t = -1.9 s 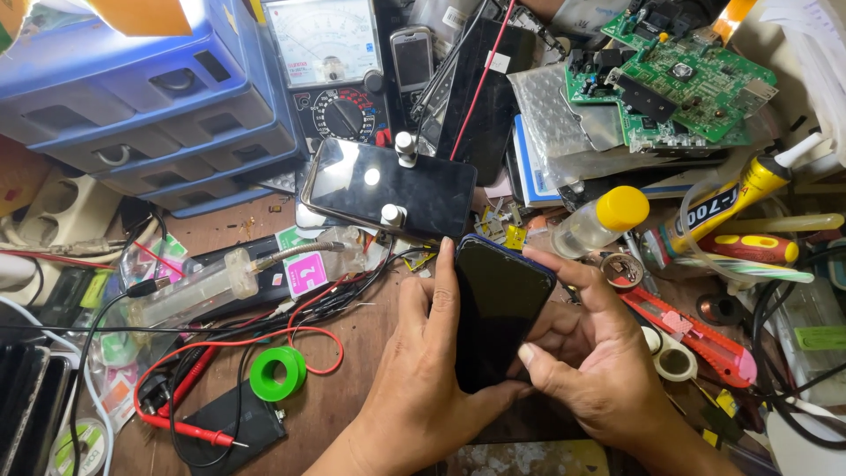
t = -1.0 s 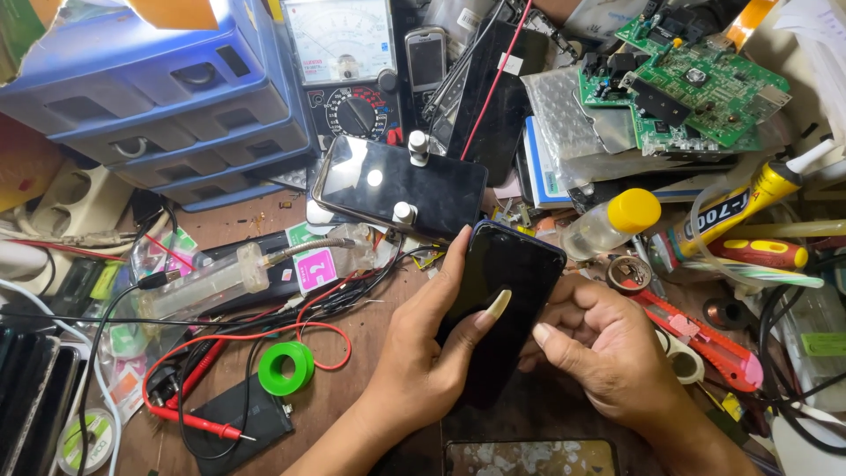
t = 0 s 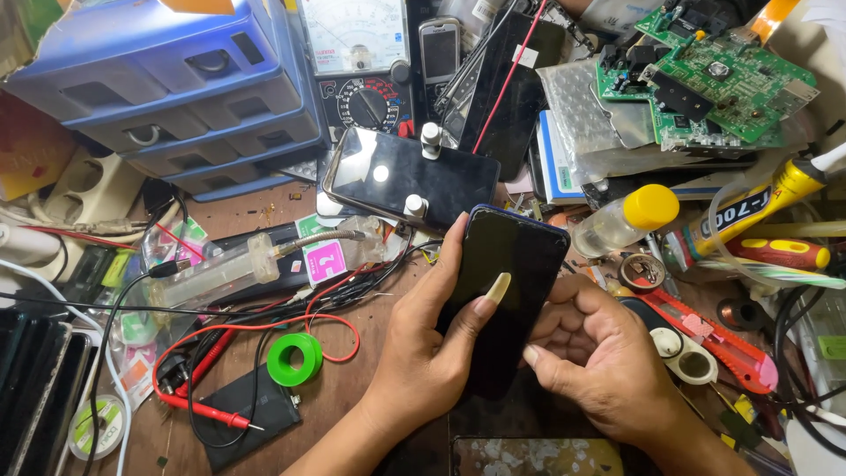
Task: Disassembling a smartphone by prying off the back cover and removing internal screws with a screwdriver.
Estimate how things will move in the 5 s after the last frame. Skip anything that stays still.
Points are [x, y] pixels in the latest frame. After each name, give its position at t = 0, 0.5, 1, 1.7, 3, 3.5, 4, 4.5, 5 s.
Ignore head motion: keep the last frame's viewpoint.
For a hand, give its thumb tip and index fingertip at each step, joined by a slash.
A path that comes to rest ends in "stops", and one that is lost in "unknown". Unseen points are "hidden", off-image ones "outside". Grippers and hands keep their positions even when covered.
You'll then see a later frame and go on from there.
black smartphone: [504, 297] [504, 295] [485, 288] [447, 274] [481, 271] [484, 303] [476, 310] stops
left hand: [490, 300]/[464, 219] [483, 296]/[460, 217] [465, 286]/[436, 214] [423, 276]/[381, 216] [537, 369]/[412, 218] [447, 319]/[517, 262] [461, 318]/[493, 270] [465, 325]/[487, 263] [461, 324]/[485, 242]
right hand: [523, 356]/[530, 307] [517, 368]/[518, 320] [502, 385]/[499, 314] [504, 387]/[488, 326] [584, 320]/[568, 278] [568, 329]/[548, 292] [556, 329]/[531, 306] [545, 344]/[533, 297] [532, 350]/[525, 291]

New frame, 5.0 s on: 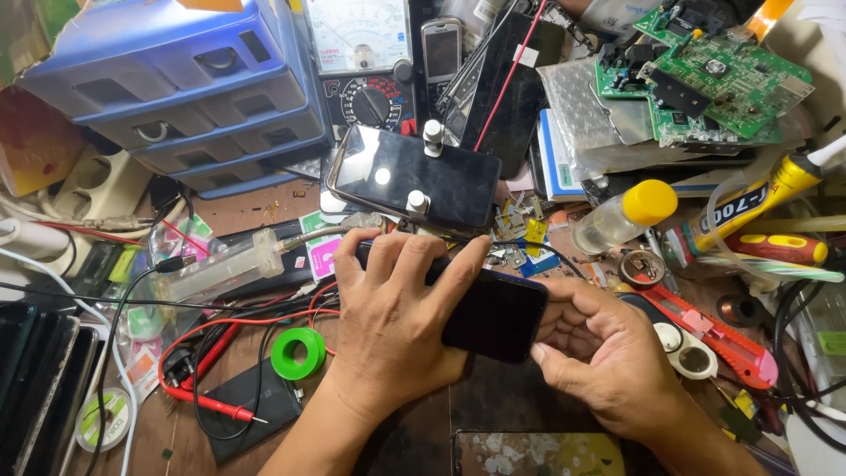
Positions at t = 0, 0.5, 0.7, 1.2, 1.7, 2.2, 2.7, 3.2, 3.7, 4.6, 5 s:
black smartphone: [469, 307] [465, 300] [462, 294] [466, 293] [475, 301] [503, 295] [507, 295] [503, 300] [499, 292] [490, 291] [491, 290]
left hand: [459, 325]/[482, 242] [460, 322]/[477, 226] [467, 314]/[468, 220] [498, 312]/[459, 225] [506, 322]/[455, 250] [530, 335]/[474, 253] [504, 313]/[488, 244] [483, 292]/[475, 251] [469, 285]/[462, 241] [463, 275]/[457, 236] [459, 274]/[454, 234]
right hand: [530, 351]/[523, 291] [527, 356]/[509, 323] [530, 345]/[514, 309] [547, 330]/[542, 283] [543, 332]/[535, 281] [560, 306]/[552, 255] [568, 305]/[562, 255] [555, 301]/[547, 259] [528, 313]/[532, 264] [515, 324]/[519, 280] [503, 338]/[516, 301]

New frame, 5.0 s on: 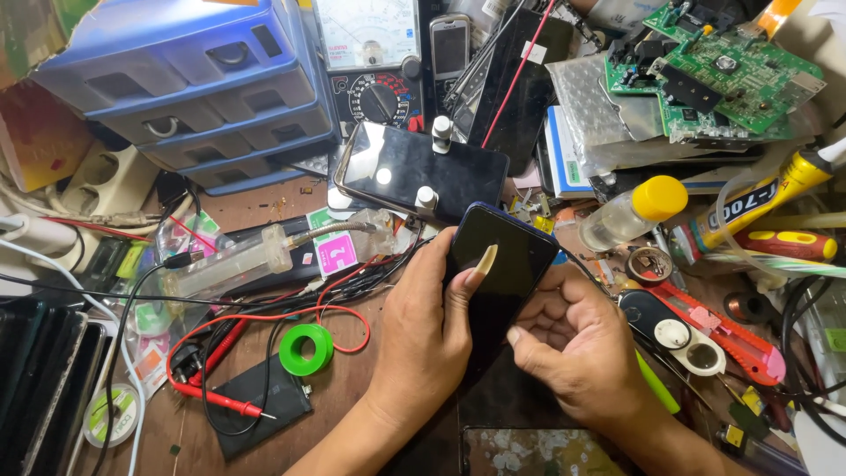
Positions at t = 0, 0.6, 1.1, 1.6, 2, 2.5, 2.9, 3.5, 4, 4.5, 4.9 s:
black smartphone: [496, 288] [485, 285] [479, 282] [475, 282] [498, 289] [488, 306] [485, 308] [486, 322] [491, 346] [489, 349] [492, 353]
left hand: [464, 272]/[459, 233] [457, 265]/[457, 231] [452, 261]/[453, 230] [448, 259]/[451, 225] [536, 351]/[494, 243] [539, 374]/[488, 237] [539, 358]/[488, 244] [525, 360]/[499, 259] [540, 396]/[527, 286] [535, 404]/[535, 293] [530, 395]/[535, 298]
right hand: [508, 336]/[520, 299] [500, 344]/[509, 287] [492, 353]/[495, 294] [491, 364]/[492, 291] [553, 307]/[537, 262] [552, 341]/[525, 284] [545, 338]/[522, 277] [538, 344]/[521, 278] [562, 315]/[557, 286] [563, 326]/[562, 291] [562, 331]/[567, 288]

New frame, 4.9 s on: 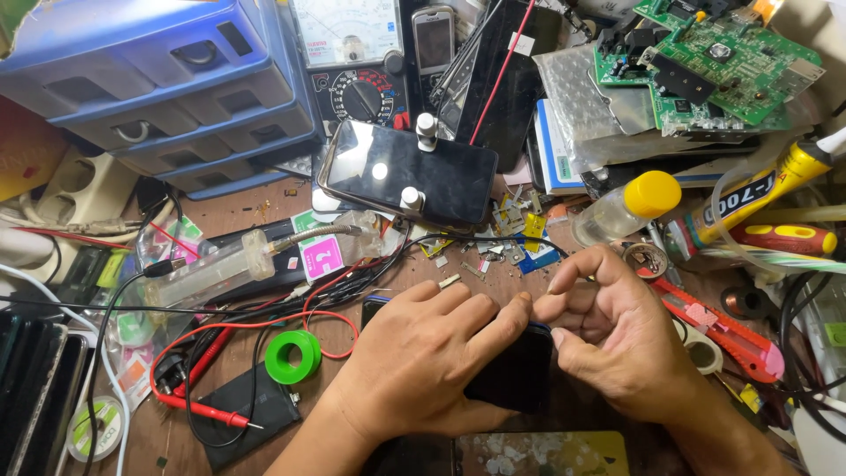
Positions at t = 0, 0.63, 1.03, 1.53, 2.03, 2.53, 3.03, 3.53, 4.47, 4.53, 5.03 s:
black smartphone: [482, 361] [479, 344] [476, 341] [485, 337] [512, 293] [502, 302] [506, 299] [515, 293] [515, 297] [515, 296] [537, 273]
blue phone back cover: hidden hidden hidden hidden [493, 340] [490, 355] [495, 351] [488, 356] [491, 350] [491, 350] [474, 340]
left hand: [521, 406]/[525, 305] [526, 387]/[514, 278] [522, 386]/[509, 271] [549, 395]/[536, 268] [337, 299]/[371, 214] [346, 282]/[403, 235] [358, 276]/[411, 238] [379, 302]/[417, 229] [366, 272]/[425, 246] [363, 273]/[426, 244] [358, 253]/[410, 232]
right hand: [555, 335]/[559, 292] [548, 315]/[536, 278] [539, 318]/[541, 316] [524, 316]/[504, 299] [584, 273]/[561, 242] [585, 280]/[544, 252] [588, 277]/[559, 250] [584, 277]/[554, 257] [601, 277]/[551, 227] [593, 283]/[546, 244] [619, 297]/[637, 329]

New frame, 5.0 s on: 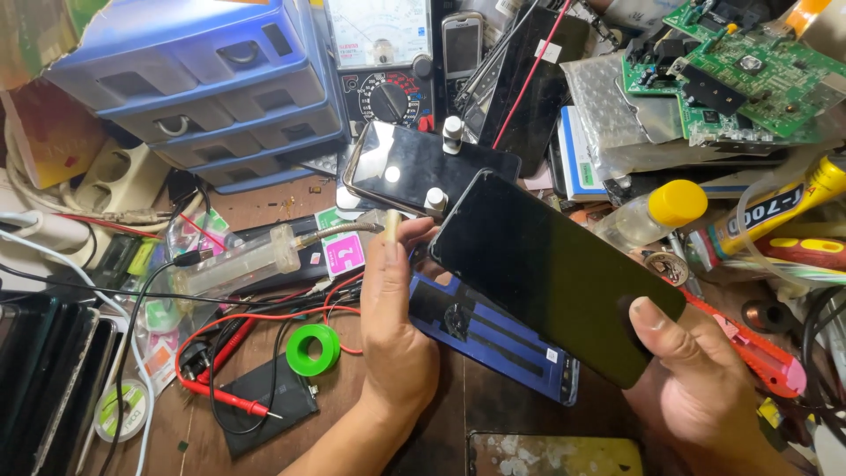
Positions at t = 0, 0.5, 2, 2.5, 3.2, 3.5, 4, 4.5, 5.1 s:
black smartphone: [555, 275] [531, 286] [412, 258] [301, 262] [335, 279] [366, 267] [333, 262] [351, 260] [490, 283]
blue phone back cover: [492, 337] [531, 389] [510, 331] [522, 339] [502, 294] [497, 294] [505, 312] [495, 298] hidden
left hand: [382, 248]/[432, 230] [457, 325]/[492, 241] [431, 267]/[419, 228] [315, 269]/[315, 217] [376, 298]/[347, 225] [406, 281]/[375, 225] [365, 272]/[346, 219] [382, 268]/[363, 222] [537, 340]/[500, 231]
right hand: [637, 302]/[655, 334] [569, 336]/[577, 282] [541, 395]/[560, 292] [559, 388]/[556, 295] [524, 334]/[520, 268] [515, 340]/[513, 262] [530, 352]/[530, 273] [519, 343]/[531, 253] [547, 355]/[581, 255]

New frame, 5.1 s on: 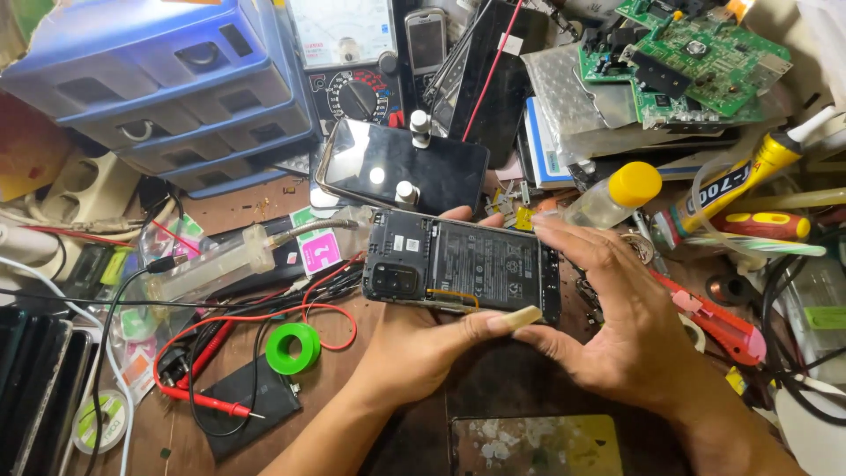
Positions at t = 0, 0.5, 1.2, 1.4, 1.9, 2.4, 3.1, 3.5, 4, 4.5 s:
black smartphone: [460, 266] [485, 257] [470, 270] [495, 283] [454, 302] [479, 293] [435, 265] [448, 306] [455, 378] [480, 325]
blue phone back cover: hidden hidden [522, 279] [522, 279] [522, 279] [522, 279] [492, 255] [478, 244] [478, 231] [478, 235]
left hand: [504, 317]/[468, 215] [521, 340]/[496, 248] [477, 287]/[452, 229] [488, 310]/[489, 245] [460, 319]/[482, 249] [469, 372]/[482, 233] [438, 312]/[429, 212] [437, 351]/[440, 262] [428, 417]/[440, 329] [478, 371]/[482, 290]
right hand: [518, 333]/[545, 234] [520, 326]/[551, 236] [535, 302]/[570, 225] [535, 313]/[548, 209] [516, 309]/[493, 232] [512, 342]/[518, 243] [518, 305]/[531, 229] [537, 287]/[534, 283] [556, 251]/[559, 247] [563, 251]/[571, 240]

